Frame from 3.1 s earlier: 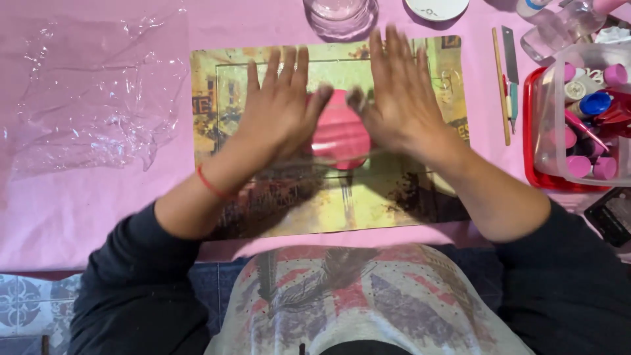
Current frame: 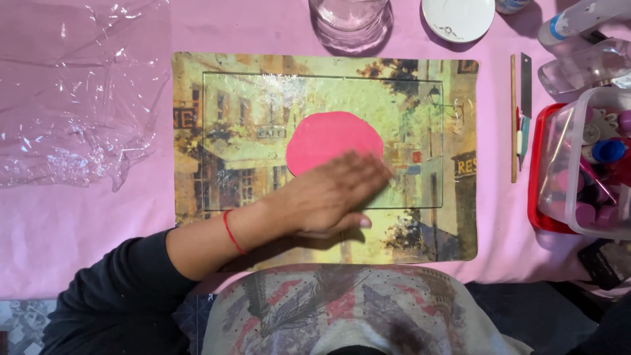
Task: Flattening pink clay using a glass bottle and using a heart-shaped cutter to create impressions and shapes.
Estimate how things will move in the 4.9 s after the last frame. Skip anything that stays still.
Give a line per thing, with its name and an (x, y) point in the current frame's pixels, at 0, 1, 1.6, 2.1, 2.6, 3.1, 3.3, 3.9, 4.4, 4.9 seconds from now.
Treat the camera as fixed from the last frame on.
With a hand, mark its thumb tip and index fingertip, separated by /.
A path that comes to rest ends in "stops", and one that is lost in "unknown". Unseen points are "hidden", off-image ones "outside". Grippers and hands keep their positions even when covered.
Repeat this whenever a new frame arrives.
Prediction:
clear plastic wrap sheet: (79, 99) (79, 99) (79, 99) (64, 109) (52, 126) (242, 199) (287, 198) (310, 195) (303, 183) (302, 183)
left hand: (369, 228)/(384, 170) (297, 205)/(277, 175) (143, 178)/(107, 159) (131, 186)/(117, 177) (97, 192)/(92, 191) (294, 296)/(300, 282) (354, 305)/(358, 291) (391, 307)/(402, 278) (239, 119)/(221, 109) (232, 118)/(223, 113)

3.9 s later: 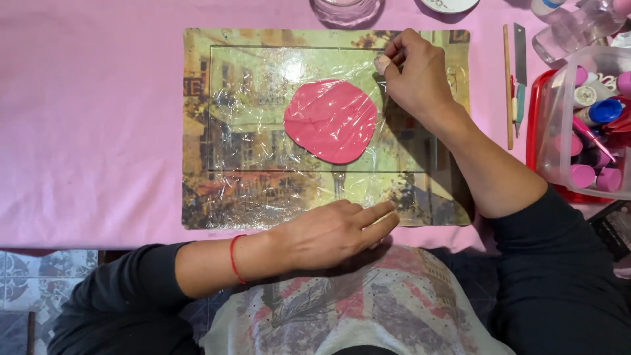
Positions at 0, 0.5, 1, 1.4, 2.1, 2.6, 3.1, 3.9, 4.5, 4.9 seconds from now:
left hand: (376, 241)/(387, 214) (238, 76)/(222, 66) (233, 77)/(224, 72) (223, 62)/(214, 62) (271, 76)/(277, 73) (275, 60)/(274, 54) (268, 62)/(272, 57) (273, 59)/(269, 56) (338, 136)/(339, 89) (343, 162)/(351, 87)
right hand: (382, 58)/(390, 56) (372, 159)/(386, 163) (381, 164)/(388, 168) (379, 168)/(389, 175) (370, 67)/(377, 65) (376, 59)/(381, 57) (381, 51)/(389, 51) (388, 49)/(393, 43) (348, 145)/(359, 94) (380, 179)/(365, 159)

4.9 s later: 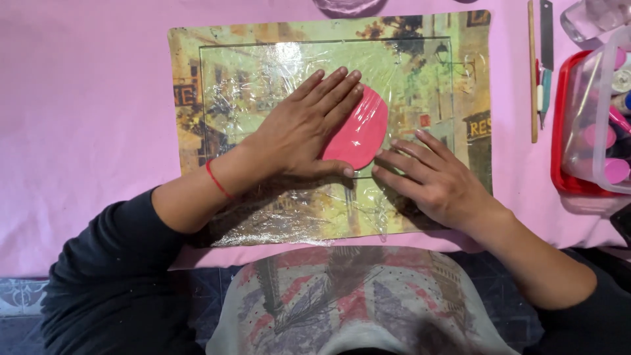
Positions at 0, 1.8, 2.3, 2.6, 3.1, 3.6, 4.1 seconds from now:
red plastic shape cutter: hidden hidden hidden hidden (387, 117) (351, 93) (382, 110)
left hand: (354, 173)/(358, 87) (358, 223)/(377, 153) (363, 247)/(383, 174) (364, 248)/(384, 175) (370, 165)/(376, 145) (331, 126)/(339, 116) (357, 157)/(364, 144)

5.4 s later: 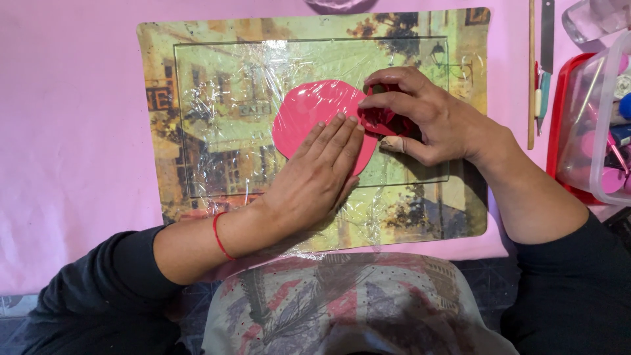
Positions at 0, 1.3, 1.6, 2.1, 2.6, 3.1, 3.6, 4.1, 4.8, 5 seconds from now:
red plastic shape cutter: (388, 112) (384, 109) (384, 109) (386, 109) (399, 100) (392, 100) (379, 93) stops
left hand: (358, 177)/(357, 128) (362, 157)/(355, 135) (361, 162)/(350, 156) (352, 155)/(361, 126) (368, 162)/(352, 104) (364, 160)/(351, 119) (361, 156)/(346, 107) (352, 145)/(355, 99) (353, 145)/(358, 107) (353, 140)/(360, 104)
right hand: (388, 138)/(364, 103) (385, 124)/(363, 102) (385, 125)/(362, 99) (385, 120)/(365, 101) (399, 109)/(377, 85) (393, 108)/(375, 92) (396, 102)/(361, 90) (385, 104)/(359, 89) (384, 108)/(371, 82) (384, 108)/(371, 82)

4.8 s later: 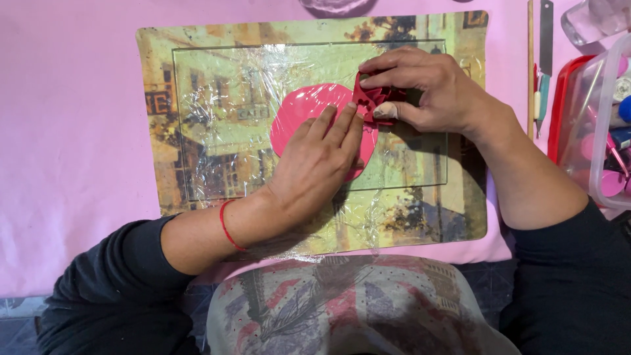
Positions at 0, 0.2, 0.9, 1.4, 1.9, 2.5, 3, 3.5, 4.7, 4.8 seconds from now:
red plastic shape cutter: (379, 97) (379, 97) (378, 97) (385, 80) (359, 84) (354, 85) (354, 84) (354, 84) (394, 136) (393, 145)
left hand: (349, 149)/(354, 111) (349, 144)/(356, 108) (359, 138)/(349, 132) (341, 113)/(343, 103) (342, 144)/(337, 107) (342, 144)/(333, 96) (344, 142)/(337, 96) (345, 128)/(334, 127) (351, 168)/(362, 146) (352, 168)/(365, 145)
right hand: (380, 112)/(367, 86) (380, 112)/(366, 86) (378, 114)/(367, 91) (389, 88)/(381, 70) (368, 89)/(356, 77) (369, 92)/(350, 79) (369, 92)/(348, 78) (367, 94)/(347, 79) (388, 137)/(392, 120) (387, 147)/(392, 127)

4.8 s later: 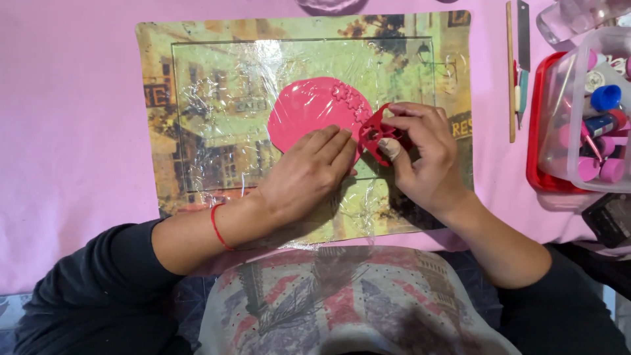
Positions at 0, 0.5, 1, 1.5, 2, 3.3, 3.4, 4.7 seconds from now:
red plastic shape cutter: (385, 135) (379, 137) (379, 138) (379, 138) (378, 139) (364, 169) stops
left hand: (346, 159)/(358, 136) (361, 167)/(358, 134) (359, 169)/(360, 138) (362, 166)/(359, 137) (365, 181)/(351, 163) (331, 177)/(343, 148) (329, 178)/(344, 151) (354, 204)/(352, 139)
right hand: (379, 137)/(383, 119) (370, 137)/(376, 121) (369, 141)/(375, 124) (370, 141)/(374, 122) (365, 143)/(372, 125) (352, 166)/(370, 153) (352, 167)/(369, 154) (350, 168)/(365, 155)

